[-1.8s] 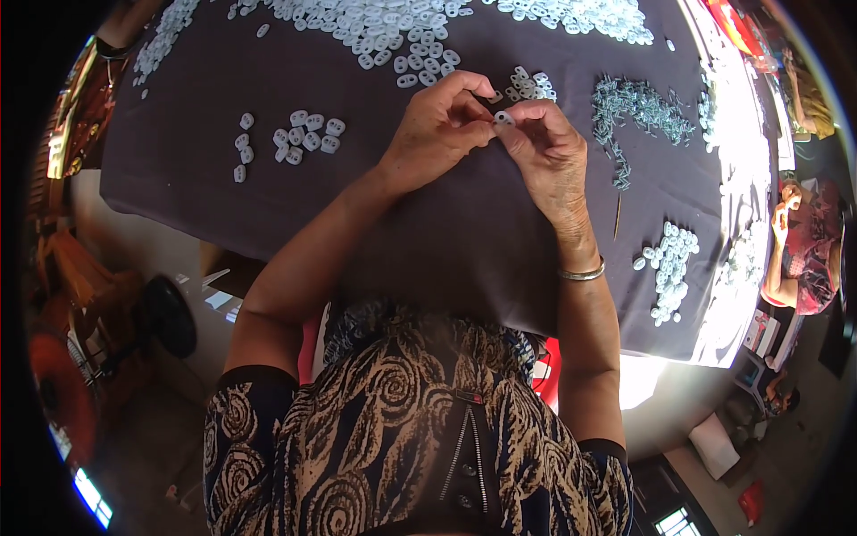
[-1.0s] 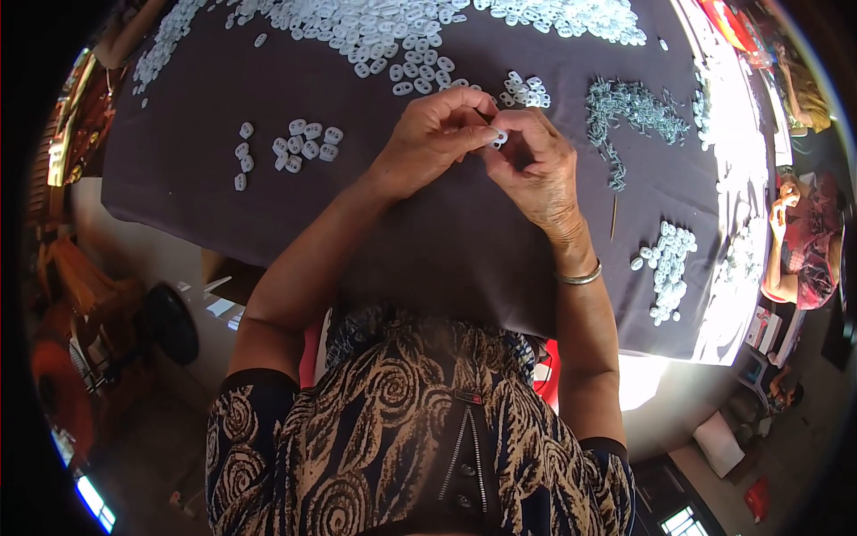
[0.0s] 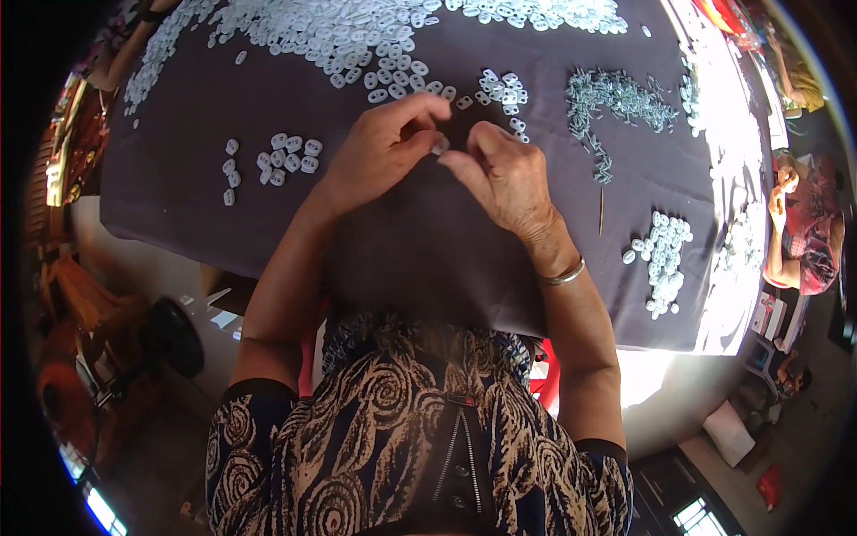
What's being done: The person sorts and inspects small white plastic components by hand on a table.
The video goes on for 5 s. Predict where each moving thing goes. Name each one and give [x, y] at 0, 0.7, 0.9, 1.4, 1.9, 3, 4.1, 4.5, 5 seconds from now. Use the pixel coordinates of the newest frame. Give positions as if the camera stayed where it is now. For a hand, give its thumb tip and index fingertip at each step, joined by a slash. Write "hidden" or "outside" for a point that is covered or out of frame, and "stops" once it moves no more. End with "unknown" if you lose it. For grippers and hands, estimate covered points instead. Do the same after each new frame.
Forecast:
white oval plastic shell: [439, 145] [335, 161] [310, 167] stops
white oval plastic shell: [465, 102] [465, 102] [451, 98] [481, 166] [497, 177] stops
small white two-hole plastic insert: [482, 98] [465, 101] [468, 111] [476, 136] [484, 163] stops
small white two-hole plastic insert: hidden hidden hidden hidden [522, 137] [485, 160] [487, 143] stops
tiny metal wire spring: hidden hidden hidden hidden hidden hidden [516, 121] [529, 127] [509, 141]
left hand: [436, 132]/[452, 119] [361, 117]/[368, 98] [404, 109]/[415, 91] [452, 128]/[469, 114] [451, 129]/[465, 113] [478, 160]/[492, 129] [483, 144]/[488, 117] stops
right hand: [452, 149]/[476, 153] [477, 95]/[476, 76] [456, 102]/[454, 84] [498, 166]/[490, 157] [533, 141]/[536, 131] [562, 147]/[566, 138] [535, 118]/[525, 111] [543, 124]/[533, 117] [562, 127]/[553, 120]

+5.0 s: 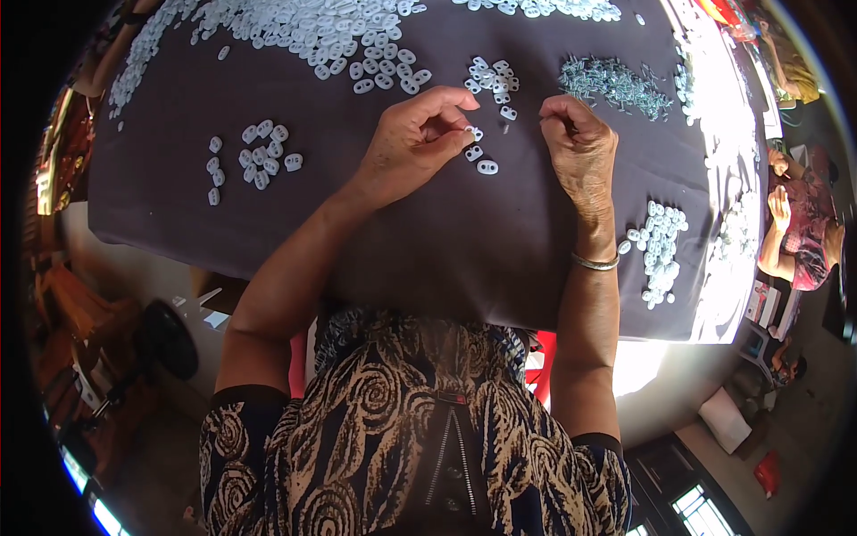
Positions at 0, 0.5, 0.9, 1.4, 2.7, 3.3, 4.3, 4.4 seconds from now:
small white two-hole plastic insert: [475, 133] [470, 123] [470, 123] [470, 124] [467, 119] [460, 112] stops
left hand: [470, 135]/[477, 109] [462, 127]/[468, 100] [465, 126]/[468, 100] [466, 128]/[471, 99] [462, 122]/[468, 95] [457, 117]/[459, 93] stops
right hand: [554, 115]/[544, 108] [516, 124]/[518, 116] [505, 126]/[506, 122] [517, 134]/[514, 130] [501, 134]/[496, 125] [531, 126]/[531, 120] [523, 145]/[515, 134] [516, 144]/[510, 135]

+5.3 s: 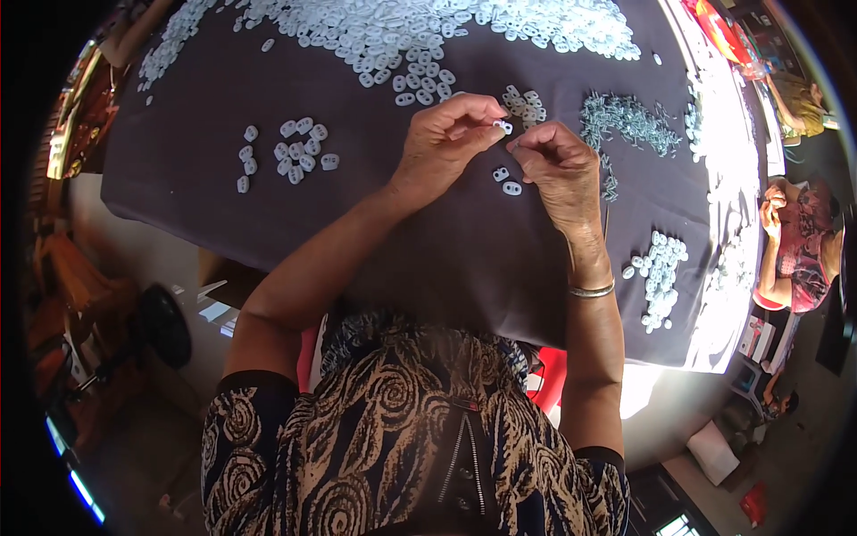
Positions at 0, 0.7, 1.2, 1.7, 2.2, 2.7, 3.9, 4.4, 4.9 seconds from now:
small white two-hole plastic insert: [503, 126] [497, 135] [497, 143] [498, 143] [498, 135] [501, 133] hidden hidden hidden
left hand: [499, 130]/[502, 113] [492, 139]/[494, 114] [488, 143]/[494, 114] [490, 139]/[492, 108] [491, 138]/[484, 100] [492, 140]/[491, 101] [469, 122]/[473, 100] [468, 115]/[470, 95] [472, 108]/[473, 91]
right hand: [518, 148]/[520, 148] [507, 143]/[509, 140] [506, 148]/[506, 146] [502, 147]/[497, 145] [502, 140]/[496, 141] [507, 134]/[496, 141] [572, 139]/[572, 132] [561, 140]/[559, 136] [514, 191]/[515, 177]

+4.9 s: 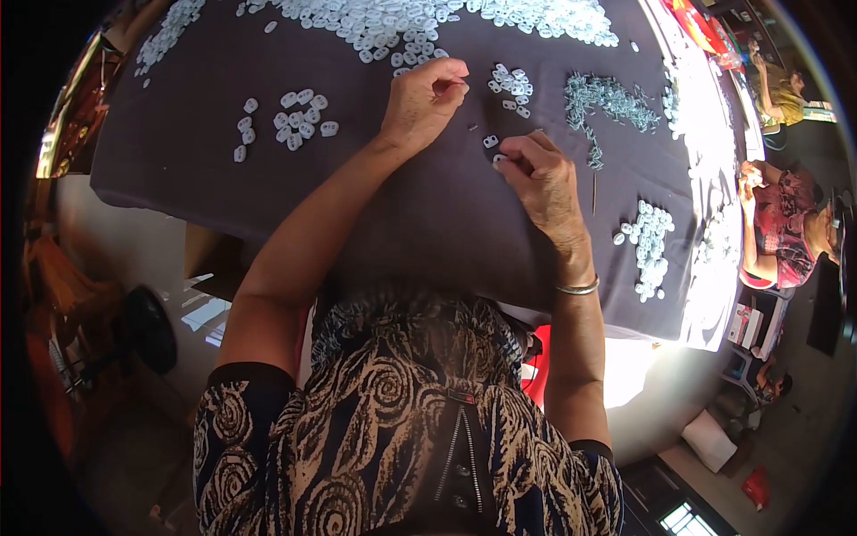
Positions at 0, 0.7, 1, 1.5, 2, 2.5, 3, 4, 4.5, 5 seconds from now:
white oval plastic shell: [499, 162] [512, 170] [519, 176] stops
small white two-hole plastic insert: [490, 141] [490, 141] [492, 140] [503, 125] [499, 137] [508, 125] [504, 132] [486, 106] [496, 114] [495, 114]
tiny metal wire spring: hidden hidden hidden hidden hidden hidden hidden [517, 115] [496, 115] [491, 119]
left hand: [464, 87]/[465, 71] [461, 86]/[463, 73] [462, 91]/[465, 76] [484, 138]/[500, 102] [476, 153]/[492, 115] [487, 140]/[492, 105] [485, 147]/[497, 116] [478, 119]/[477, 80] [485, 128]/[488, 88] [484, 129]/[484, 86]
right hand: [506, 162]/[507, 148] [517, 168]/[520, 160] [497, 148]/[503, 136] [499, 133]/[503, 134] [496, 151]/[501, 145] [513, 142]/[514, 136] [507, 150]/[508, 146] [518, 116]/[519, 115] [505, 106]/[500, 108] [496, 110]/[492, 114]

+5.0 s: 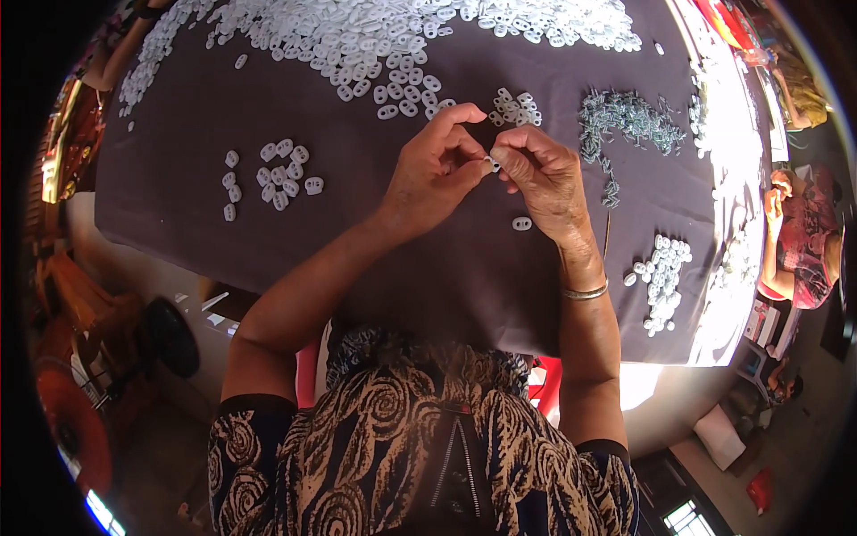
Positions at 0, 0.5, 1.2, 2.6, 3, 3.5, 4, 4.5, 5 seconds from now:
white oval plastic shell: [522, 224] [522, 224] [519, 225] [509, 139] [500, 144] [498, 146] [496, 147] [488, 155] [493, 163]
tiny metal wire spring: [491, 158] [490, 151] [489, 141] [491, 151] [492, 153] [491, 153] [490, 155] hidden hidden
left hand: [484, 167]/[483, 116] [483, 159]/[472, 114] [481, 155]/[474, 112] [482, 160]/[483, 118] [483, 163]/[484, 122] [482, 163]/[484, 125] [480, 166]/[489, 125] [480, 165]/[489, 123] [483, 163]/[490, 138]
right hand: [496, 149]/[493, 151] [490, 146]/[489, 146] [528, 223]/[529, 216] [514, 142]/[507, 135] [507, 142]/[500, 135] [506, 144]/[499, 136] [505, 144]/[501, 137] [495, 160]/[494, 144] [488, 175]/[493, 150]

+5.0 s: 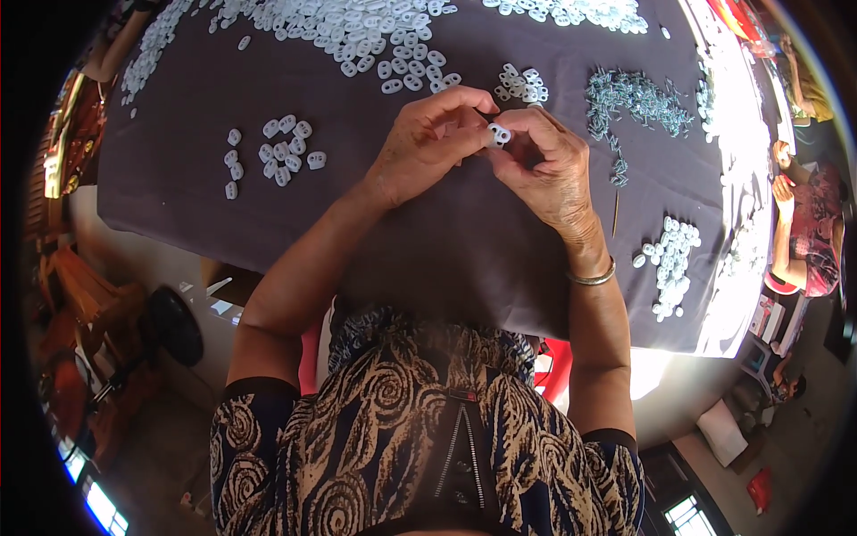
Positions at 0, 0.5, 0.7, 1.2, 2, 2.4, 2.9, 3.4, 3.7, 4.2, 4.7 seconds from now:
white oval plastic shell: [499, 134] [501, 143] [497, 153] [490, 154] hidden hidden [354, 152] [338, 148] [329, 146] [314, 143] [314, 143]
small white two-hole plastic insert: [499, 135] [501, 144] [497, 153] hidden hidden hidden hidden hidden hidden hidden hidden
white oval plastic shell: hidden hidden hidden [438, 89] [438, 89] [438, 89] [438, 89] [438, 89] [415, 82] [495, 172] [500, 172]
white oval plastic shell: hidden hidden hidden [450, 80] [450, 80] [450, 80] [450, 80] [450, 80] [432, 72] [500, 140] [520, 143]
white oval plastic shell: hidden hidden hidden hidden hidden hidden [410, 81] [410, 81] [434, 103] [473, 144] [503, 137]
white oval plastic shell: hidden hidden hidden hidden hidden hidden [390, 86] [390, 86] [395, 85] [492, 152] [499, 153]
left hand: [489, 136]/[497, 112] [493, 141]/[500, 118] [493, 144]/[508, 116] [484, 145]/[509, 114] [472, 155]/[497, 135] [463, 161]/[490, 139] [350, 143]/[355, 133] [353, 107]/[357, 96] [397, 115]/[400, 100] [455, 151]/[469, 129] [481, 135]/[493, 127]
right hand: [494, 149]/[499, 123] [486, 154]/[501, 129] [478, 158]/[502, 143] [474, 156]/[499, 155] [461, 175]/[486, 172] [458, 184]/[482, 181] [585, 101]/[569, 133] [576, 91]/[583, 150] [433, 69]/[444, 62] [498, 150]/[490, 134] [612, 159]/[615, 157]

